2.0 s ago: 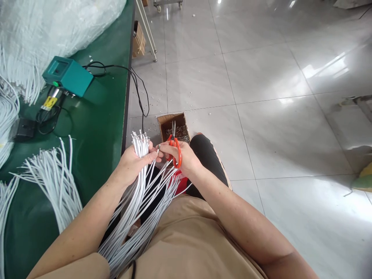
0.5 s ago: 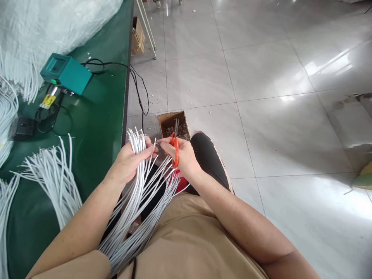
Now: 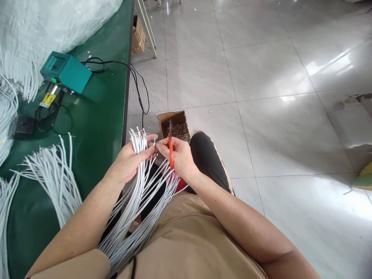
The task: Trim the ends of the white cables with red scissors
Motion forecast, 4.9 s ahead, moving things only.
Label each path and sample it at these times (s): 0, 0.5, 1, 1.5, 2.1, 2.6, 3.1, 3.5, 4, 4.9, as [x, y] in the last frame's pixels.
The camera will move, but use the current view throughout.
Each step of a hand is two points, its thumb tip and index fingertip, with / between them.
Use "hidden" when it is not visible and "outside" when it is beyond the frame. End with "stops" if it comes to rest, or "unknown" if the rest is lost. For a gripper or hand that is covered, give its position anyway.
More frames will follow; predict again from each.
red scissors: [170, 144] [167, 151] [167, 150] [174, 141] [176, 139] [171, 140] [172, 140] [166, 139] [171, 139] [168, 147]
left hand: [157, 147]/[156, 136] [157, 146]/[151, 143] [158, 146]/[150, 144] [159, 146]/[151, 144] [160, 148]/[152, 145] [159, 146]/[150, 146] [156, 145]/[157, 142] [158, 147]/[156, 142] [158, 148]/[151, 144] [157, 147]/[151, 145]
right hand: [157, 144]/[157, 147] [168, 152]/[171, 157] [168, 152]/[173, 156] [164, 145]/[165, 148] [160, 137]/[161, 144] [163, 140]/[162, 142] [157, 143]/[162, 145] [155, 135]/[156, 139] [154, 138]/[156, 147] [166, 149]/[174, 153]

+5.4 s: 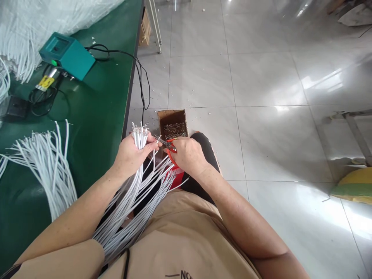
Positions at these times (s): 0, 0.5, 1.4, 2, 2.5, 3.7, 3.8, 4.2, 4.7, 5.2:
red scissors: [169, 146] [168, 146] [175, 138] [174, 148] [171, 147] [176, 145] [174, 142] [170, 144] [176, 136] [174, 135]
left hand: [159, 144]/[155, 141] [159, 142]/[154, 141] [162, 145]/[159, 135] [159, 141]/[158, 133] [160, 141]/[157, 132] [160, 142]/[157, 133] [160, 142]/[157, 133] [160, 141]/[158, 132] [160, 143]/[156, 133] [161, 145]/[156, 135]
right hand: [166, 149]/[174, 151] [167, 148]/[173, 153] [161, 141]/[161, 143] [165, 146]/[171, 152] [170, 147]/[175, 154] [168, 142]/[178, 153] [167, 142]/[176, 151] [171, 143]/[175, 147] [164, 135]/[160, 135] [164, 139]/[161, 140]

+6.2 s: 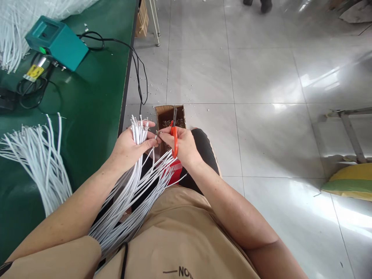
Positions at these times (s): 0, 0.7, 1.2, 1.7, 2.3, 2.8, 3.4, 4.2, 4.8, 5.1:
red scissors: [174, 132] [178, 131] [172, 139] [172, 140] [175, 131] [174, 125] [174, 131] [168, 141] [175, 131] [175, 133]
left hand: [159, 139]/[153, 125] [159, 139]/[154, 131] [159, 138]/[153, 129] [158, 139]/[152, 137] [159, 140]/[155, 131] [156, 140]/[153, 131] [157, 140]/[147, 135] [158, 140]/[150, 135] [158, 139]/[153, 138] [159, 140]/[153, 137]
right hand: [162, 135]/[157, 135] [161, 129]/[160, 133] [172, 139]/[176, 145] [175, 139]/[178, 145] [158, 132]/[158, 135] [160, 124]/[159, 125] [157, 130]/[157, 134] [167, 142]/[175, 148] [161, 133]/[160, 134] [158, 133]/[161, 141]

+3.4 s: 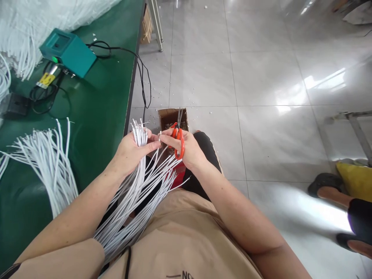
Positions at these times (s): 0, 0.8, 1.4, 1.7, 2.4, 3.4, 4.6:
red scissors: [178, 135] [172, 144] [178, 135] [179, 137] [184, 132] [173, 142] [180, 135]
left hand: [161, 144]/[151, 139] [162, 144]/[154, 139] [162, 143]/[157, 142] [163, 144]/[157, 141] [161, 142]/[161, 137] unknown
right hand: [161, 134]/[161, 138] [171, 146]/[179, 152] [165, 137]/[164, 138] [163, 137]/[165, 145] [177, 130]/[173, 130] [169, 142]/[175, 146] [163, 137]/[164, 141]

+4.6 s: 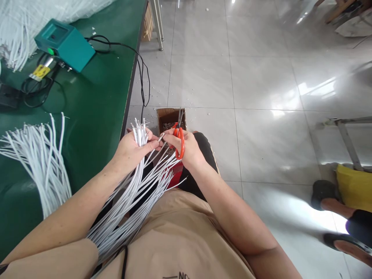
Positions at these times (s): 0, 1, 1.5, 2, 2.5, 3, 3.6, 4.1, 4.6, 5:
red scissors: [178, 135] [179, 136] [178, 136] [167, 145] [169, 144] [178, 136] [180, 137] [171, 136] [178, 136] [174, 140]
left hand: [160, 142]/[152, 141] [159, 140]/[158, 137] [160, 143]/[152, 139] [158, 143]/[151, 139] [158, 142]/[154, 140] [160, 142]/[152, 140] [160, 141]/[155, 138] [163, 145]/[161, 133] [158, 142]/[149, 137] [160, 143]/[150, 138]
right hand: [162, 136]/[163, 140] [164, 133]/[165, 136] [164, 132]/[166, 144] [164, 146]/[170, 153] [163, 145]/[168, 151] [161, 135]/[164, 141] [169, 133]/[167, 134] [158, 134]/[157, 136] [163, 134]/[165, 140] [164, 140]/[166, 145]

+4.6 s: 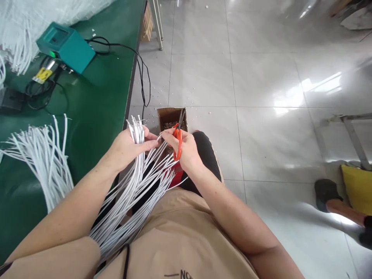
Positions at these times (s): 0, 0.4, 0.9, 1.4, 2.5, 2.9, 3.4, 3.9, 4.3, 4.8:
red scissors: [178, 135] [175, 139] [168, 144] [179, 135] [180, 135] [178, 135] [170, 136] [174, 136] [169, 145] [167, 144]
left hand: [158, 142]/[150, 136] [160, 142]/[150, 138] [160, 142]/[152, 137] [159, 142]/[154, 139] [160, 142]/[151, 137] [160, 142]/[155, 138] [160, 142]/[161, 135] [162, 142]/[152, 139] stops
right hand: [163, 133]/[166, 140] [165, 139]/[167, 144] [167, 145]/[172, 151] [164, 134]/[163, 136] [164, 131]/[167, 142] [166, 133]/[166, 138] [159, 134]/[157, 135] [159, 134]/[161, 143] [164, 145]/[170, 151] [164, 146]/[171, 152]

